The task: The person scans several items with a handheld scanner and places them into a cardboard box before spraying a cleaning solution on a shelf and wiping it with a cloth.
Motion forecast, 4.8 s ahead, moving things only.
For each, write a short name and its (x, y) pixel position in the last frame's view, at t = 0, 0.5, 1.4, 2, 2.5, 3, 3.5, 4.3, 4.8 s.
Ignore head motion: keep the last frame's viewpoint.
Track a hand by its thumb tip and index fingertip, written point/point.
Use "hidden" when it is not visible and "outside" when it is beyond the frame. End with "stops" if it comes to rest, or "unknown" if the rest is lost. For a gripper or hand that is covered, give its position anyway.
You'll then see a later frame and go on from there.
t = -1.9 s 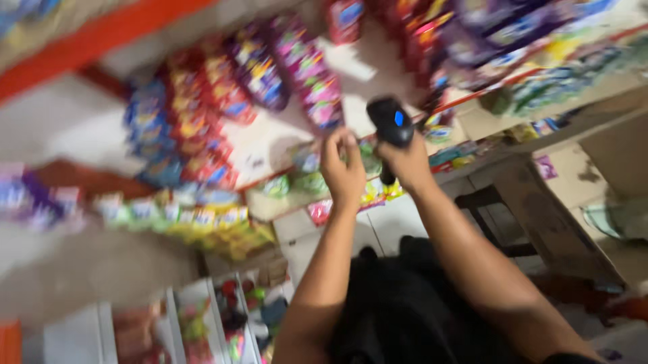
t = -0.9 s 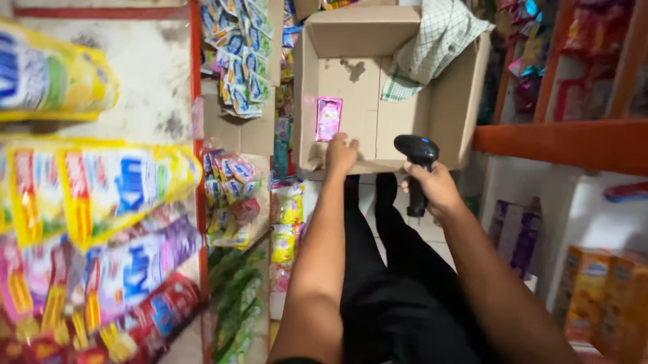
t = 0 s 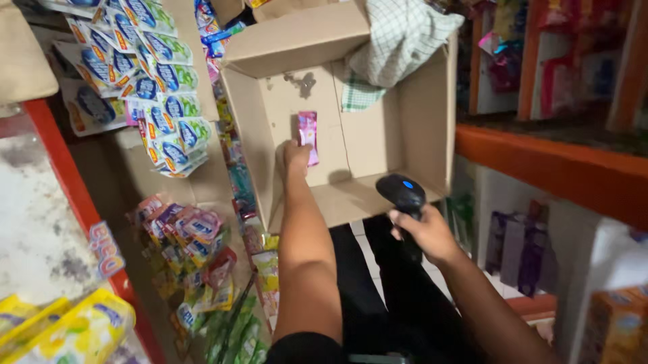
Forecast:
black handheld barcode scanner: (403, 197) (462, 256) outside outside outside outside outside outside outside
pink Klin detergent pouch: (308, 138) (338, 159) (282, 363) outside outside outside outside outside outside
left hand: (311, 141)/(303, 137) (340, 176)/(334, 143) outside outside outside outside outside outside outside
right hand: (393, 213)/(396, 214) (449, 288)/(450, 265) outside outside outside outside outside outside outside

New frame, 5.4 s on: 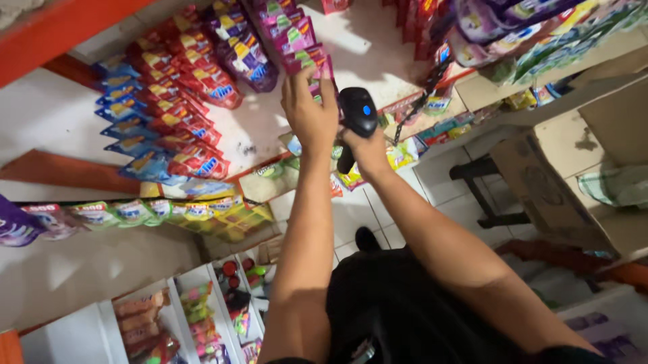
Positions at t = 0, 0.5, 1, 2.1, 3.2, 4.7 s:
black handheld barcode scanner: (356, 114) (395, 84) (389, 50) (442, 108) (455, 83) (477, 71)
pink Klin detergent pouch: (320, 86) (318, 111) stops
red Klin detergent pouch: (335, 5) (335, 5) (335, 5) (393, 74) (399, 90) (433, 66)
left hand: (324, 72)/(314, 67) (366, 60)/(365, 57) outside (371, 85)/(365, 86) (377, 96)/(370, 98) (413, 73)/(414, 60)
right hand: (338, 128)/(340, 117) (377, 102)/(382, 90) (378, 68)/(377, 68) (427, 127)/(429, 114) (442, 104)/(446, 78) (471, 79)/(466, 66)

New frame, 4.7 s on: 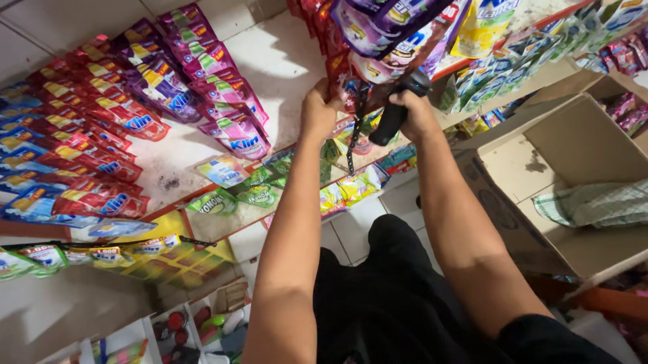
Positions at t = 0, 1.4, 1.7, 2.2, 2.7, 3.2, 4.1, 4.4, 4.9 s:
black handheld barcode scanner: (403, 96) (500, 240) (569, 261) (585, 278) (564, 259) (554, 245) (547, 286) (478, 316) outside
red Klin detergent pouch: (349, 89) (379, 85) stops
large open cardboard box: (562, 192) (562, 192) (562, 192) (562, 192) (557, 194) (561, 192) (532, 213) (518, 238) (472, 281)
green and white checkered cloth: (592, 206) (592, 206) (592, 206) (592, 206) (592, 206) (592, 206) (516, 308) (465, 315) (416, 309)
left hand: (341, 100)/(340, 87) (407, 225)/(402, 218) (457, 224)/(446, 213) (496, 186)/(477, 197) (484, 175)/(484, 173) (497, 170)/(487, 171) (442, 177)/(442, 180) (440, 174)/(442, 176) (423, 190)/(423, 194)
right hand: (398, 104)/(393, 92) (484, 243)/(486, 245) (551, 260)/(555, 263) (566, 274)/(592, 289) (546, 256)/(560, 258) (536, 242)/(550, 252) (546, 304)/(577, 299) (472, 334)/(475, 338) outside

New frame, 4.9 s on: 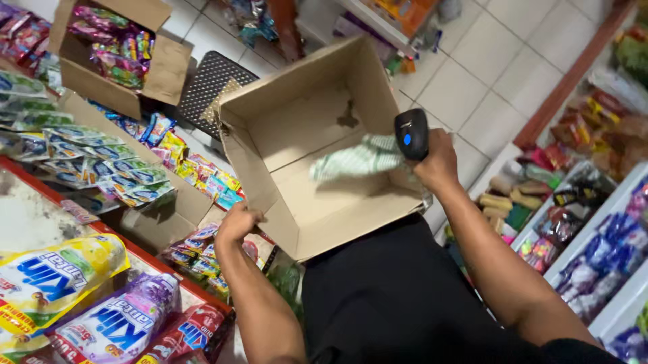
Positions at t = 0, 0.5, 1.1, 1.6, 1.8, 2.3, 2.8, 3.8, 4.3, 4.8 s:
black handheld barcode scanner: (411, 135) (462, 160) (553, 187) (541, 185) (556, 200) (533, 186) (477, 160) (240, 102) outside (126, 45)
large open cardboard box: (319, 152) (372, 174) (477, 165) (470, 137) (463, 139) (461, 143) (461, 143) hidden hidden hidden
green and white checkered cloth: (359, 159) (452, 179) (552, 186) (530, 163) (539, 169) (508, 177) (444, 206) (270, 189) (160, 101) (150, 87)
left hand: (262, 217)/(265, 212) (304, 230)/(308, 221) (408, 175)/(405, 164) (416, 153)/(415, 144) (409, 151)/(408, 141) (462, 162)/(462, 158) (409, 184)/(414, 180) (294, 193)/(297, 171) (191, 90)/(187, 76) (151, 61)/(146, 58)
right hand: (407, 158)/(424, 137) (455, 187)/(467, 166) (532, 194)/(553, 189) (512, 185)/(520, 188) (531, 197)/(544, 202) (509, 191)/(520, 182) (455, 188)/(456, 173) (254, 147)/(261, 134) (159, 17)/outside (135, 50)/(122, 38)

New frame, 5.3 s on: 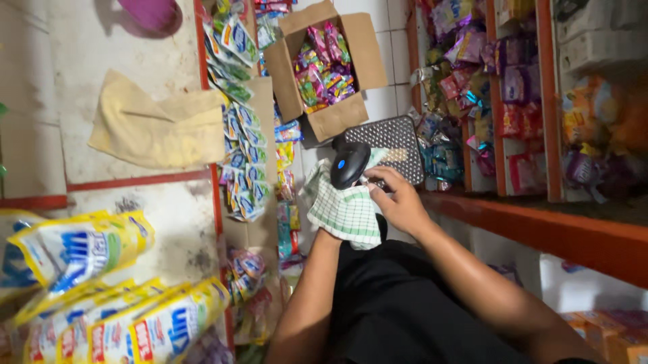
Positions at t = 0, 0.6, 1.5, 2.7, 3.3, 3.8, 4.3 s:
black handheld barcode scanner: (349, 165) (333, 135) (301, 112) (290, 99) (325, 82) (332, 113) (332, 113)
green and white checkered cloth: (344, 207) (310, 148) (299, 69) (290, 58) (303, 49) (303, 27) (312, 22)
left hand: (361, 193)/(355, 178) (344, 144)/(338, 135) (313, 92)/(300, 96) (302, 80)/(296, 82) (321, 77)/(318, 75) (312, 59)/(310, 58) (304, 80)/(289, 73)
right hand: (372, 189)/(368, 175) (375, 139)/(372, 137) (367, 84)/(368, 85) (359, 78)/(363, 80) (357, 71)/(360, 74) (357, 70)/(358, 70) (355, 64)/(354, 61)

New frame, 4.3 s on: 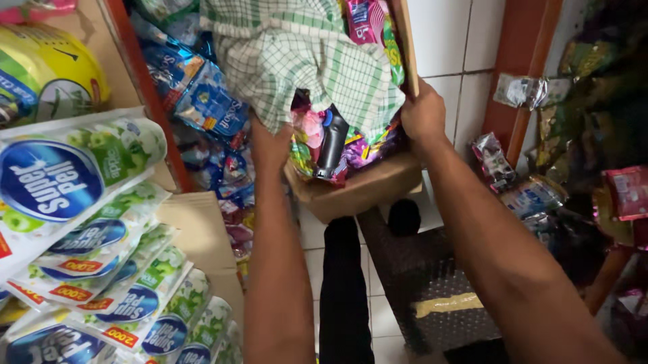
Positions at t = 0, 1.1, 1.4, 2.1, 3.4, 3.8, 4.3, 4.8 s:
cardboard box of colorful sachets: (326, 101) (322, 93) (335, 90) (520, 183) outside outside outside (629, 350)
left hand: (289, 120)/(253, 101) (278, 132)/(271, 125) (292, 131)/(284, 118) (350, 276)/(315, 239) outside outside outside outside
right hand: (409, 93)/(405, 80) (407, 85)/(408, 86) (422, 93)/(420, 84) outside unknown

